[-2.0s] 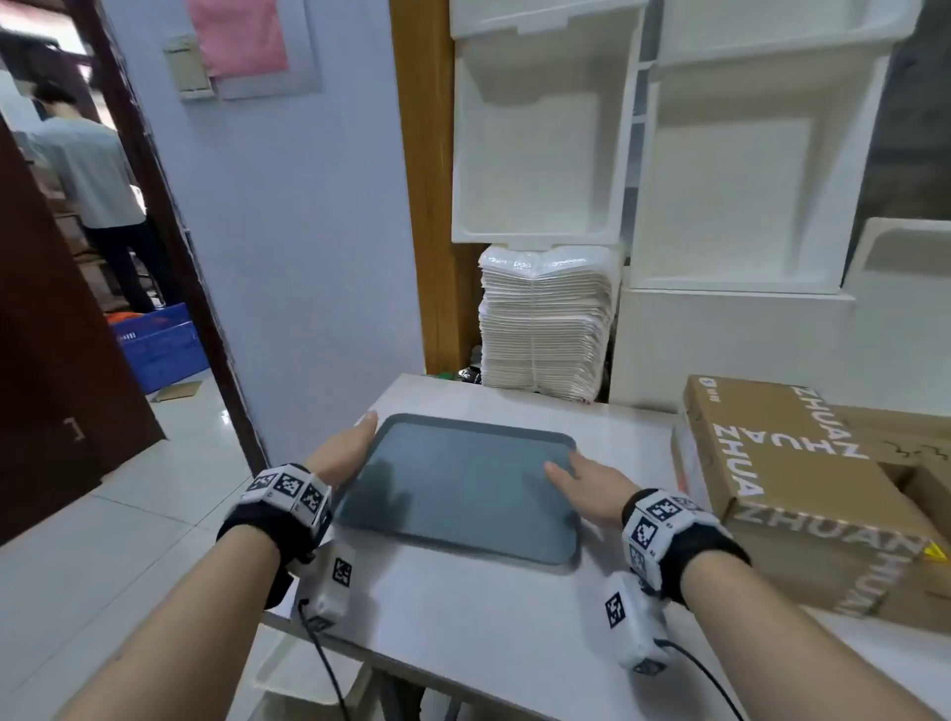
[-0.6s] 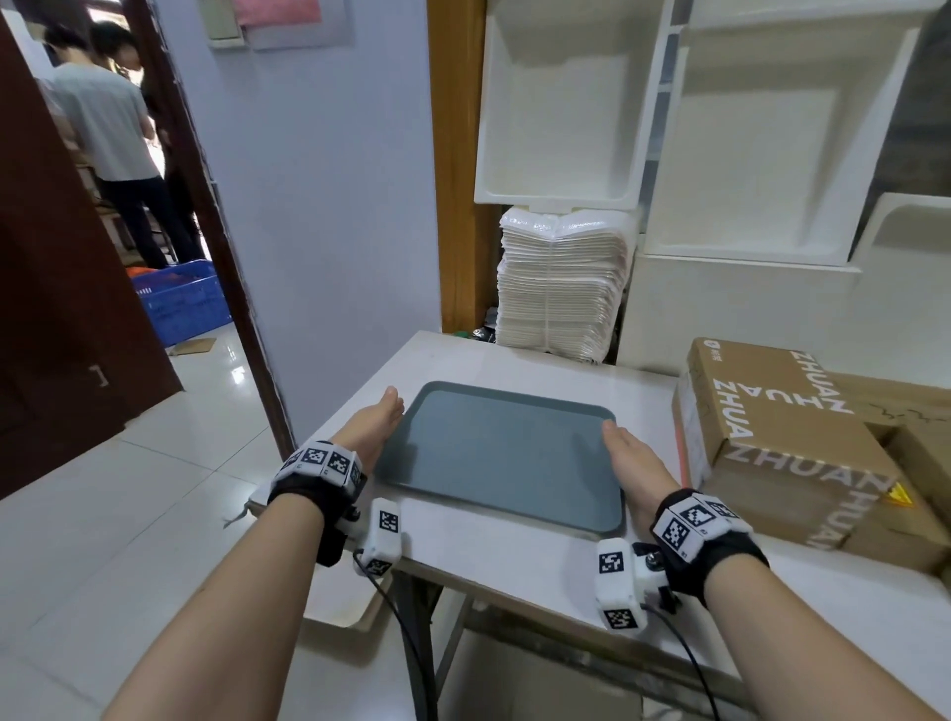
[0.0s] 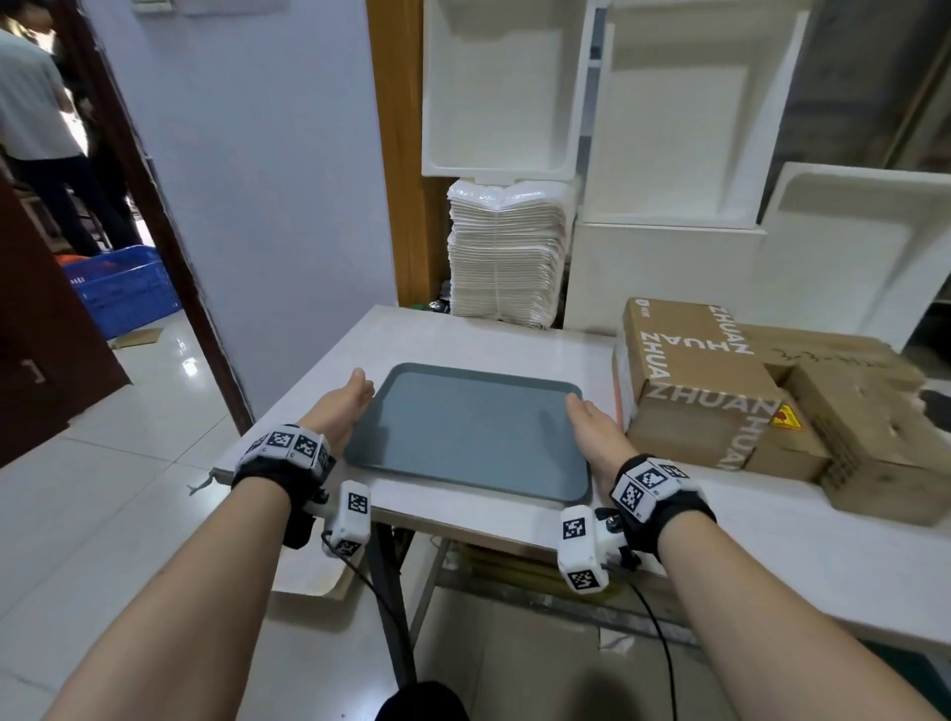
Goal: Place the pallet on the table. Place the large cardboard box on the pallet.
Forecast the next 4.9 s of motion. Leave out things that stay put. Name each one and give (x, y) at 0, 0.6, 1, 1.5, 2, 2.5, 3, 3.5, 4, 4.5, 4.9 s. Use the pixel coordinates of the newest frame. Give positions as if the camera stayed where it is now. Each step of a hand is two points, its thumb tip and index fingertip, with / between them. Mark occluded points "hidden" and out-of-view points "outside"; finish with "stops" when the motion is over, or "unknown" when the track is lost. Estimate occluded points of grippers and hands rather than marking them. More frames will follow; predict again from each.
gray-blue plastic tray: (473, 428) (508, 428) (508, 428) (508, 428) (508, 428) (508, 428) (508, 428) (508, 428) (508, 428) (508, 428) (478, 449)
large ZHUAN cardboard box: (692, 378) (692, 378) (692, 378) (706, 379) (692, 378) (640, 361) (514, 374) (492, 386) stops
left hand: (362, 373)/(372, 389) (441, 317)/(445, 336) (589, 279)/(583, 296) (648, 305)/(657, 332) (645, 311)/(675, 342) (590, 290)/(621, 310) (462, 307)/(497, 334) (433, 328)/(473, 347) (423, 340)/(450, 356) (351, 358)/(362, 378) (363, 372)/(375, 395)
right hand: (567, 387)/(569, 399) (580, 343)/(592, 358) (689, 289)/(680, 309) (766, 311)/(753, 327) (765, 329)/(744, 353) (721, 310)/(698, 330) (580, 306)/(555, 334) (545, 321)/(535, 339) (549, 333)/(540, 348) (584, 381)/(581, 402) (584, 384)/(586, 402)

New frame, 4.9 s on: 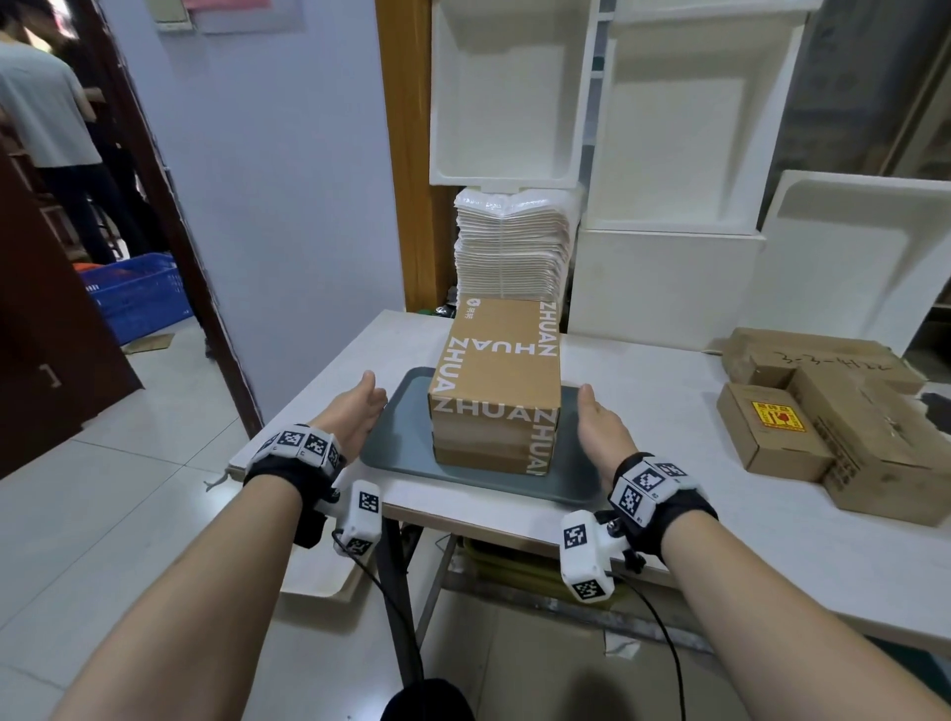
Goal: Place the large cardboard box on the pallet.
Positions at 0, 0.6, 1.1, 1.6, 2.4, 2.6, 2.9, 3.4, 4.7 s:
gray-blue plastic tray: (483, 444) (564, 449) (618, 451) (615, 487) stops
large ZHUAN cardboard box: (499, 384) (564, 388) (615, 393) (618, 391) (609, 392) stops
left hand: (372, 373)/(383, 396) (436, 377)/(438, 398) (488, 381)/(485, 401) (551, 325)/(581, 349) (544, 336)/(572, 357) (528, 346)/(533, 362) (520, 349)/(521, 359) (520, 333)/(531, 347) (501, 324)/(501, 347)
right hand: (586, 384)/(588, 403) (650, 394)/(644, 410) (702, 396)/(684, 418) (692, 367)/(651, 386) (702, 332)/(668, 355) (698, 307)/(682, 330) (690, 304)/(652, 330) (712, 303)/(671, 327) (734, 330)/(718, 359)

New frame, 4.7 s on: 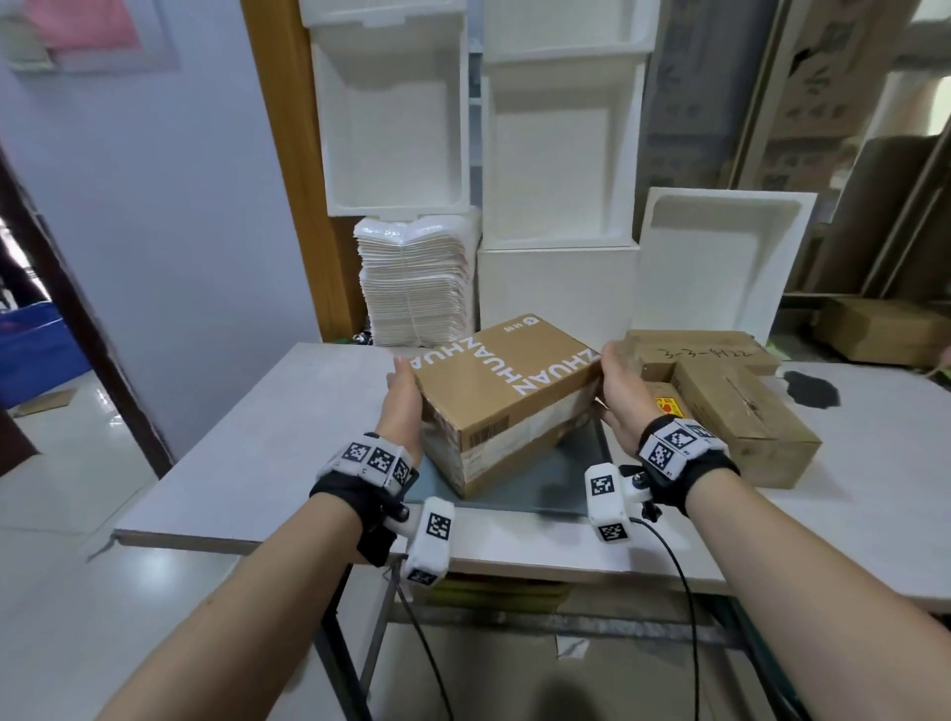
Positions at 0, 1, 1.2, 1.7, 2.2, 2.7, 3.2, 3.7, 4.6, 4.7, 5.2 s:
large ZHUAN cardboard box: (505, 398) (500, 413) (500, 412) (505, 404) (498, 414) (502, 419) (505, 423) (504, 422) (504, 424) (510, 408) (510, 408)
left hand: (395, 349)/(407, 370) (392, 358)/(446, 373) (392, 379)/(439, 387) (401, 352)/(452, 368) (390, 359)/(447, 376) (390, 391)/(439, 403) (391, 396)/(442, 412) (390, 396)/(444, 415) (392, 363)/(444, 388) (385, 350)/(412, 377) (488, 241)/(504, 277)
right hand: (607, 334)/(604, 361) (611, 364)/(583, 391) (608, 343)/(579, 377) (606, 347)/(569, 376) (606, 384)/(586, 402) (616, 413)/(588, 420) (618, 416)/(588, 425) (615, 415)/(583, 434) (619, 391)/(595, 409) (625, 378)/(597, 399) (719, 318)/(678, 362)

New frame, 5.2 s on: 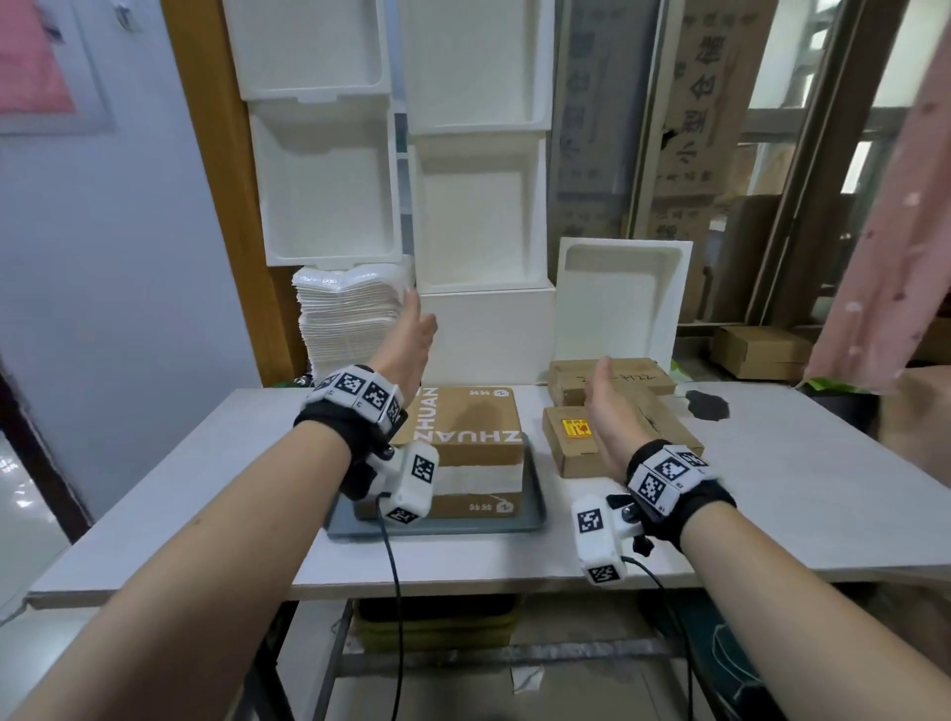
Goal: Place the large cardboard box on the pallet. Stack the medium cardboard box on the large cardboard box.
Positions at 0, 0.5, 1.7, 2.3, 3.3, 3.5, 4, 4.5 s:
medium cardboard box with shipping label and 3-3-4122 writing: (609, 378) (609, 378) (615, 379) (590, 327) (444, 367) (442, 376) (441, 381) (436, 382)
left hand: (409, 289)/(429, 318) (550, 292)/(554, 329) (567, 342)/(561, 364) (536, 268)/(529, 309) (353, 302)/(358, 353) (349, 307)/(360, 360) (332, 323)/(369, 370) (325, 335)/(366, 377)
right hand: (603, 346)/(585, 386) (674, 320)/(652, 364) (672, 341)/(659, 376) (658, 276)/(647, 314) (521, 299)/(519, 346) (520, 310)/(518, 352) (525, 326)/(511, 361) (522, 348)/(510, 381)

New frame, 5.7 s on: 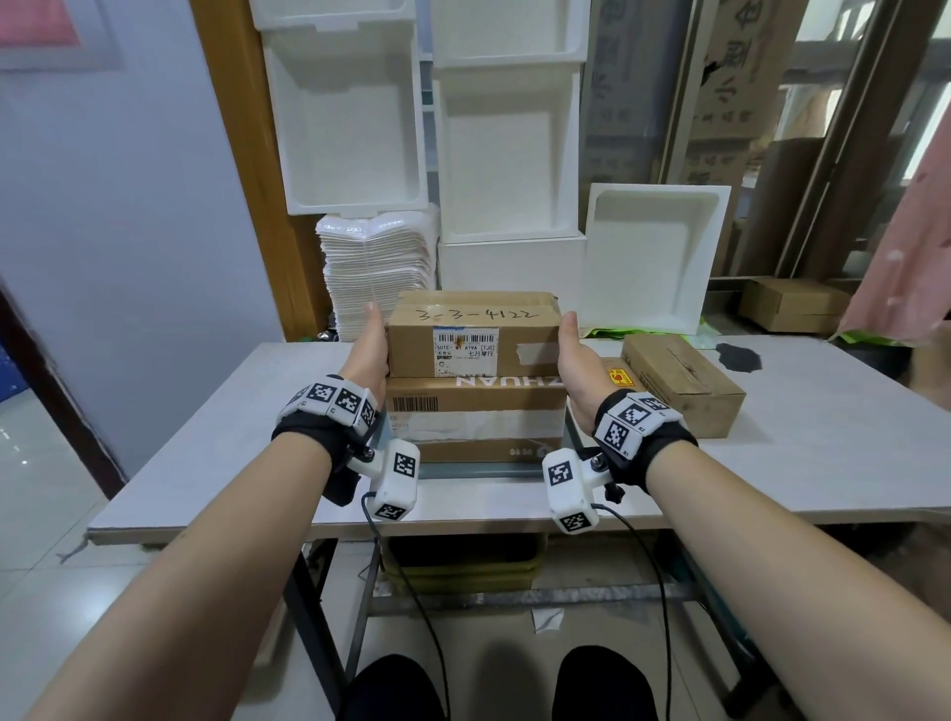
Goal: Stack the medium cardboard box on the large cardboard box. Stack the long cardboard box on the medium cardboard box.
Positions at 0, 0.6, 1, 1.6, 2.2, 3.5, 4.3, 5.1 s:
long taped cardboard box: (682, 382) (682, 382) (682, 382) (682, 382) (682, 382) (682, 382) (697, 379) (696, 275)
left hand: (374, 301)/(418, 324) (353, 295)/(405, 327) (363, 307)/(418, 326) (366, 367)/(420, 385) (373, 376)/(417, 388) (572, 151)/(580, 204) (673, 311)/(678, 343) (674, 183)/(713, 233)
right hand: (572, 312)/(552, 344) (578, 280)/(542, 322) (575, 303)/(545, 337) (590, 346)/(566, 360) (579, 378)/(541, 395) (738, 209)/(676, 264) (745, 338)/(703, 371) (755, 217)/(697, 268)

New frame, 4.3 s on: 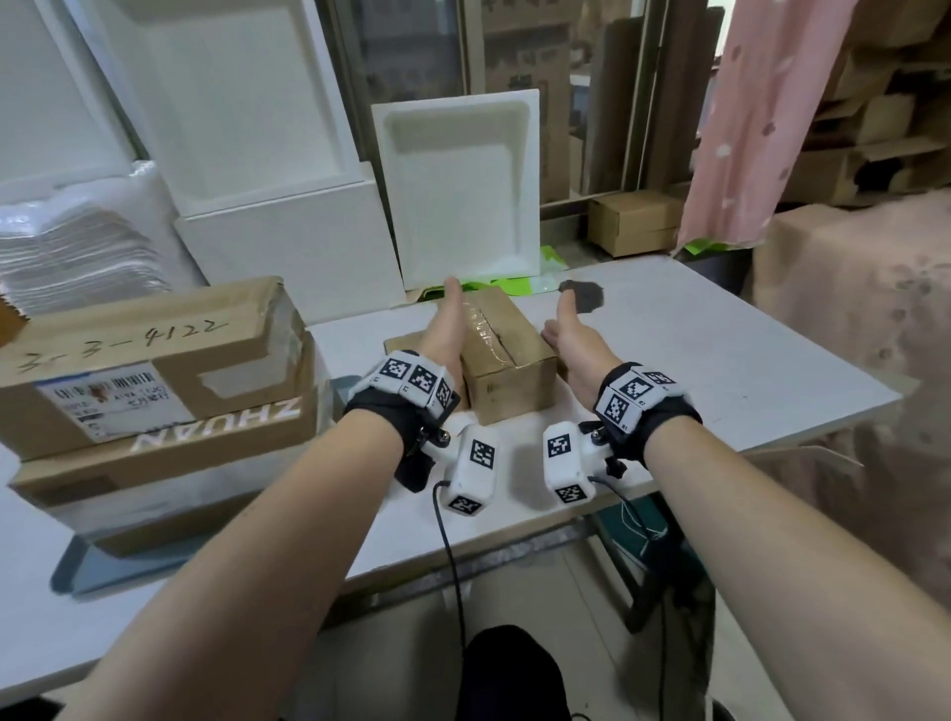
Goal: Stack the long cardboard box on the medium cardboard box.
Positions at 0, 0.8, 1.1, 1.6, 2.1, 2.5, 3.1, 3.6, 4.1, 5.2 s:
long taped cardboard box: (502, 351) (399, 234) (163, 185) (2, 298) (26, 299) (94, 291) (102, 272) (85, 265) (100, 275) (93, 275)
left hand: (455, 272)/(484, 306) (331, 92)/(426, 167) outside/(197, 112) outside outside/(2, 212) outside/(93, 230) outside/(26, 230) outside outside outside
right hand: (554, 287)/(526, 330) (479, 133)/(473, 210) (272, 17)/(335, 158) (15, 134)/(190, 241) (32, 235)/(188, 201) (76, 297)/(146, 222) (187, 246)/(195, 197) (214, 219)/(223, 176) (236, 227)/(246, 266) (172, 168)/(205, 226)

